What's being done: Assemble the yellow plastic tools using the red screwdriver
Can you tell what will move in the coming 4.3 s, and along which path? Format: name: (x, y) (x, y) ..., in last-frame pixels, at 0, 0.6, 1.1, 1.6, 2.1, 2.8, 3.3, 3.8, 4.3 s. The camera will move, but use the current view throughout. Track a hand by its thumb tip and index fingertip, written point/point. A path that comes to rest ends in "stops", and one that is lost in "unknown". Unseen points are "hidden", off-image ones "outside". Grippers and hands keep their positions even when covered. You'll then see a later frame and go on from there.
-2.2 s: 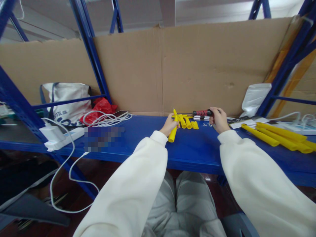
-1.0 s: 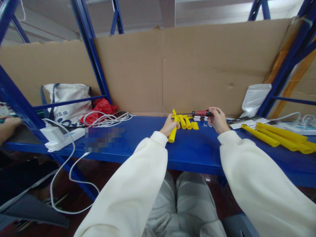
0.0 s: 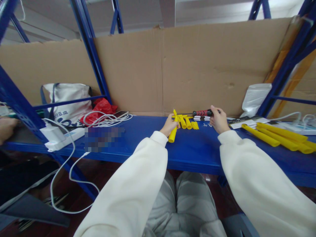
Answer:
red and black screwdriver: (200, 113) (200, 112) (200, 113) (200, 114) (203, 112) (187, 129) (188, 132) stops
yellow T-shaped scraper: (174, 130) (174, 130) (174, 130) (174, 131) (174, 129) (176, 128) (180, 131) (181, 132) (177, 129)
left hand: (180, 124)/(176, 115) (180, 124)/(176, 114) (179, 125)/(176, 114) (180, 124)/(176, 114) (180, 121)/(175, 113) (181, 122)/(177, 112) (187, 130)/(188, 118) (188, 132)/(190, 119) (185, 124)/(182, 113)
right hand: (208, 104)/(212, 109) (207, 105)/(212, 108) (207, 103)/(212, 109) (207, 104)/(210, 110) (212, 101)/(214, 109) (189, 127)/(197, 128) (191, 118)/(195, 120) (189, 120)/(193, 121) (197, 117)/(200, 119)

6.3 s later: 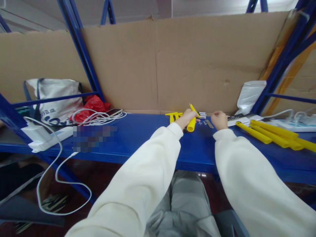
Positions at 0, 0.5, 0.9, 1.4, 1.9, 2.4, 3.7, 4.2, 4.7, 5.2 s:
yellow T-shaped scraper: (193, 120) (177, 122) (177, 122) (176, 122) (175, 122) (177, 122) (178, 121) (177, 121) (180, 121) (192, 116)
thin metal blade: hidden hidden (188, 120) (210, 115) (209, 123) hidden hidden (210, 124) stops
left hand: (197, 117)/(198, 111) (173, 123)/(184, 118) (173, 124)/(184, 120) (172, 124)/(183, 120) (172, 124)/(184, 119) (175, 125)/(187, 119) (174, 124)/(185, 119) (174, 124)/(185, 119) (175, 123)/(185, 115) (181, 124)/(188, 117)
right hand: (212, 116)/(209, 116) (196, 116)/(196, 121) (190, 123)/(191, 124) (208, 115)/(210, 119) (206, 120)/(211, 122) (191, 119)/(184, 112) (194, 120)/(196, 116) (194, 121)/(192, 124) (186, 116)/(186, 112) (207, 112)/(207, 109)

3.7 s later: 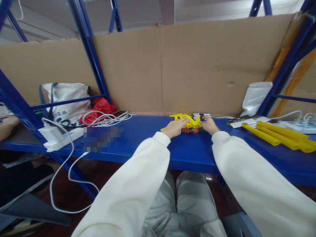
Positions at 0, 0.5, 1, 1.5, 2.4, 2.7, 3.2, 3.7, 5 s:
yellow T-shaped scraper: (182, 122) (182, 123) (184, 122) (197, 117) (203, 118) (192, 111) (172, 119) stops
yellow T-shaped scraper: (261, 134) (261, 134) (261, 134) (261, 134) (261, 134) (261, 134) (261, 134) (261, 134) (253, 133)
left hand: (179, 126)/(189, 121) (179, 125)/(189, 120) (180, 124)/(190, 116) (185, 126)/(193, 119) (196, 136)/(203, 129) (190, 128)/(195, 122) (175, 125)/(176, 121) (175, 125)/(178, 121) (176, 125)/(179, 124)
right hand: (199, 122)/(200, 118) (198, 123)/(196, 125) (191, 118)/(190, 113) (212, 113)/(212, 111) (213, 102)/(212, 107) (201, 105)/(194, 110) (195, 112)/(192, 117) (190, 122)/(190, 128) (223, 119)/(226, 118)

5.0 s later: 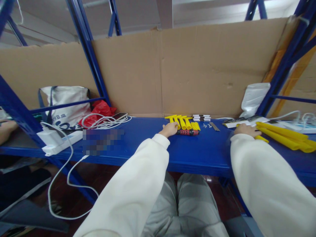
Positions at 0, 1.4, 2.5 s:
yellow T-shaped scraper: (253, 134) (185, 114) (161, 115)
black and white card sleeve: (238, 124) (190, 113) (183, 119)
left hand: (176, 126)/(179, 126) (192, 119)/(193, 111) (166, 111)/(162, 110)
right hand: (223, 120)/(226, 119) (191, 120)/(193, 109) (190, 117)/(196, 121)

